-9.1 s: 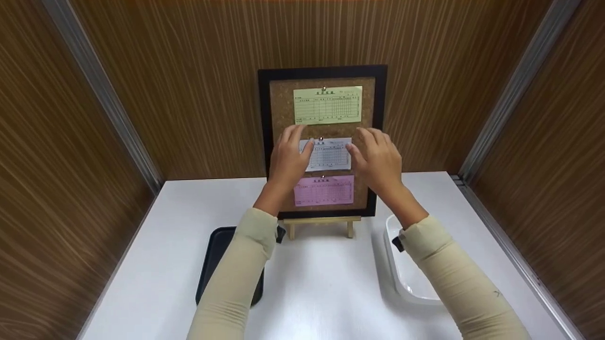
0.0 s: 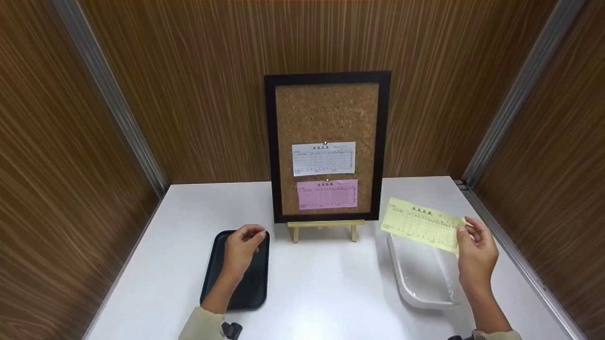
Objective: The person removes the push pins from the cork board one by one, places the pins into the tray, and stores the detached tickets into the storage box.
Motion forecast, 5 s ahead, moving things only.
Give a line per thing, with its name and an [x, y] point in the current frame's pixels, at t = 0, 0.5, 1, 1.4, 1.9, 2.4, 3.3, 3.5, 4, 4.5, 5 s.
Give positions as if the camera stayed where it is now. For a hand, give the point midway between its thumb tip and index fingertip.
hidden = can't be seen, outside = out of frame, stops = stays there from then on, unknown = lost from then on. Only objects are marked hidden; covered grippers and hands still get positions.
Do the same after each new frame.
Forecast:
yellow-green paper ticket: [423, 225] [436, 240] [433, 250] [431, 254] [431, 265] [420, 260] stops
silver push pin: [264, 233] [244, 245] [244, 252] [246, 255] [249, 258] stops
left hand: [270, 228] [249, 243] [250, 250] [250, 254] [252, 256] [253, 247] [284, 207] [289, 201] [301, 186] [309, 175] [315, 166]
right hand: [467, 220] [477, 239] [470, 243] [461, 246] [464, 250] [458, 236] [422, 201] [416, 196] [402, 184] [394, 177] [388, 173]

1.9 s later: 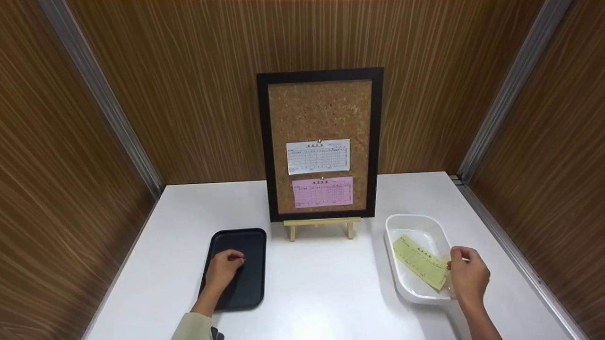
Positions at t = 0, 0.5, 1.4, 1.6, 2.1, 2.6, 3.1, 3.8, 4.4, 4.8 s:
yellow-green paper ticket: [421, 262] [408, 256] stops
left hand: [248, 256] [249, 246] [279, 206] [284, 199] [296, 185] [303, 173] [309, 165] [316, 154] [325, 141] [324, 140]
right hand: [460, 245] [453, 232] [417, 197] [410, 192] [397, 180] [389, 174] [382, 170] [373, 165] [360, 152] [357, 147]

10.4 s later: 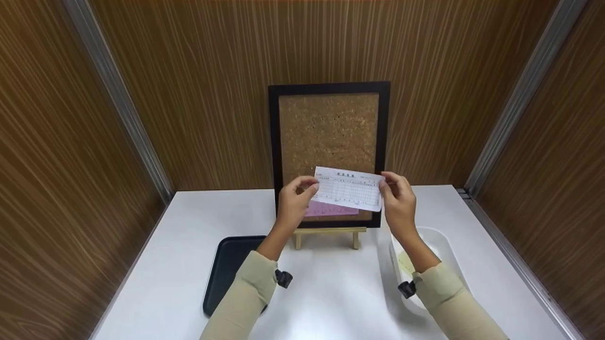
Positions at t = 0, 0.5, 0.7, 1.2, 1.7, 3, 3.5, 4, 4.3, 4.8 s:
white paper ticket: [347, 188] [362, 204] [368, 212] [390, 226] [415, 237] [432, 257] [428, 263] [429, 275] stops
silver push pin: [317, 184] [301, 203] [293, 211] [272, 229] [259, 247] [248, 263] [246, 267] hidden hidden hidden
left hand: [323, 181] [307, 200] [299, 208] [280, 226] [264, 243] [254, 260] [251, 265] [252, 268] [254, 263] [271, 249]
right hand: [386, 176] [403, 194] [409, 201] [436, 217] [461, 233] [475, 258] [466, 258] [475, 261] [473, 256] [448, 238]

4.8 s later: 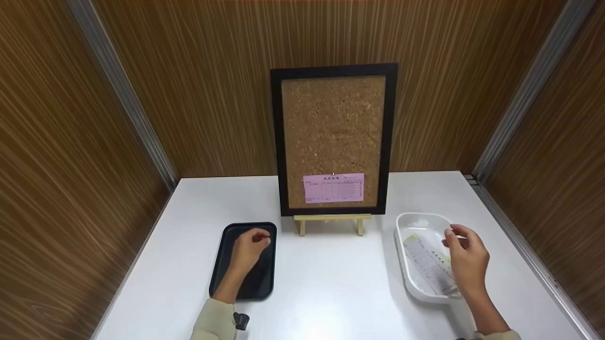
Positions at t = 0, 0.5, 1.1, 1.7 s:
left hand: [275, 235] [295, 217] [317, 198] [329, 184]
right hand: [454, 226] [422, 209] [397, 197] [380, 188]

